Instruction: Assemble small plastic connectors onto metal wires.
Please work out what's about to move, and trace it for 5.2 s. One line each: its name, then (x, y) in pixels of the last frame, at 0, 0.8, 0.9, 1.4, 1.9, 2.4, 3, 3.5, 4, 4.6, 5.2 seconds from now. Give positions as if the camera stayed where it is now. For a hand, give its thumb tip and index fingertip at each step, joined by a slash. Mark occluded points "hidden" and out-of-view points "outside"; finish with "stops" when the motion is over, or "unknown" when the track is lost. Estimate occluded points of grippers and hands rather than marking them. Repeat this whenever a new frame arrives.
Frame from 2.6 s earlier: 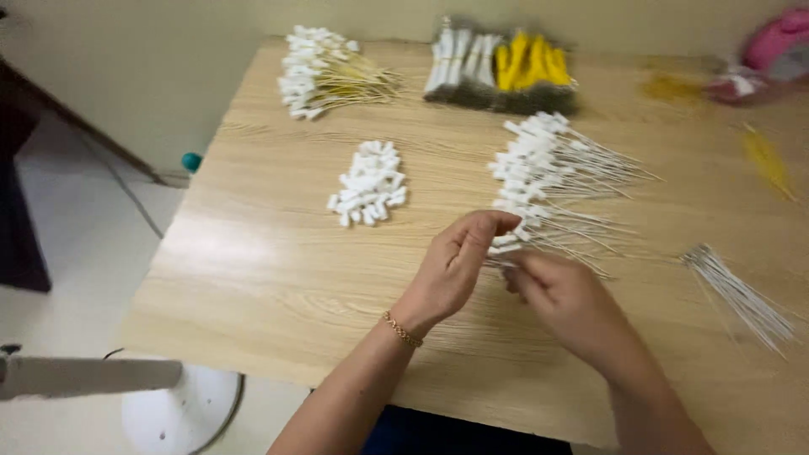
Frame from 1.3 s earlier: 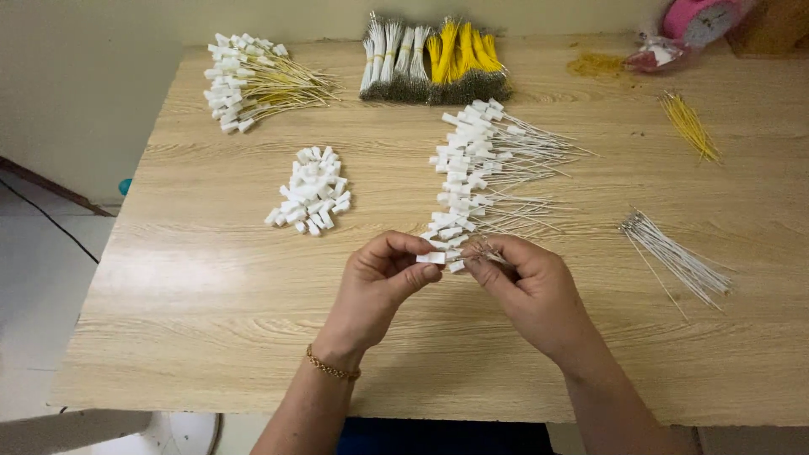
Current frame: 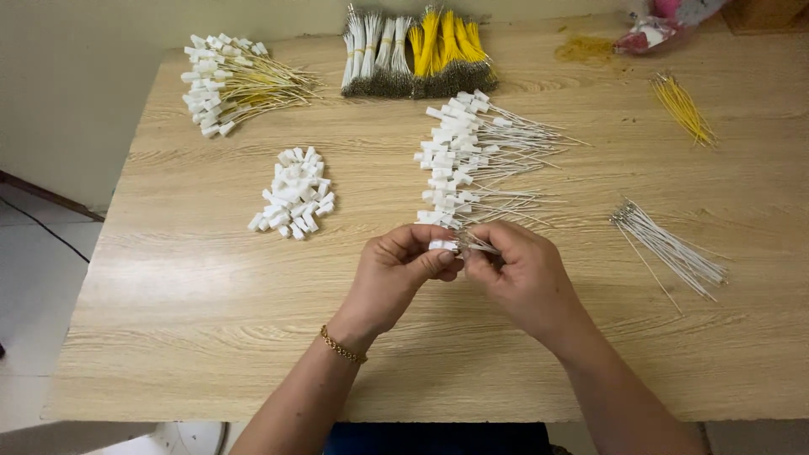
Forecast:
bunch of white wires with metal tips: (480, 246) (540, 213) (508, 229) (496, 234) (489, 251) (490, 251) (483, 248) (515, 225) (511, 230) (511, 237) (496, 254)
small white plastic connector: hidden hidden hidden hidden (449, 245) (442, 239) (446, 241) (434, 232) hidden hidden hidden
left hand: (446, 252)/(446, 235) (336, 221)/(331, 214) (333, 216)/(326, 213) (379, 226)/(377, 211) (448, 244)/(452, 235) (427, 232)/(434, 223) (438, 237)/(437, 230) (446, 236)/(443, 228) (336, 203)/(334, 198) (409, 233)/(421, 219) (468, 246)/(471, 239)
right hand: (464, 257)/(461, 250) (524, 222)/(521, 220) (495, 246)/(493, 243) (474, 253)/(475, 247) (471, 262)/(470, 257) (468, 262)/(475, 261) (466, 257)/(465, 254) (508, 231)/(496, 223) (505, 240)/(503, 235) (486, 250)/(485, 241) (474, 257)/(476, 253)

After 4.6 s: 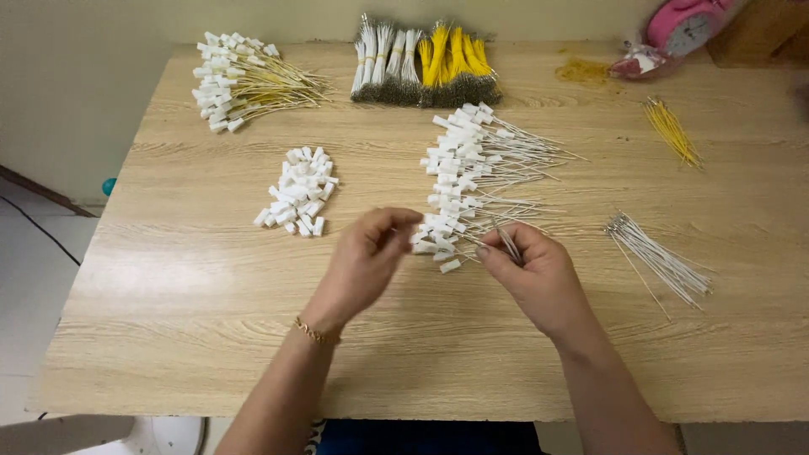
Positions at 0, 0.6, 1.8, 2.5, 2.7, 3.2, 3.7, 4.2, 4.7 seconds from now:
bunch of white wires with metal tips: (508, 243) (494, 259) (489, 254) (472, 250) (481, 228) (507, 208) (490, 253) (490, 257) (489, 261)
small white plastic connector: hidden hidden (446, 249) (422, 232) hidden hidden hidden hidden hidden
left hand: (408, 236)/(420, 222) (467, 250)/(469, 244) (433, 242)/(432, 238) (444, 252)/(426, 224) (340, 235)/(323, 218) (341, 234)/(331, 230) (439, 264)/(438, 241) (433, 263)/(434, 244) (428, 261)/(429, 243)
right hand: (483, 255)/(482, 246) (472, 262)/(473, 258) (474, 265)/(469, 263) (469, 259)/(464, 262) (486, 243)/(476, 246) (503, 213)/(495, 218) (469, 262)/(461, 256) (468, 268)/(467, 259) (470, 263)/(466, 273)

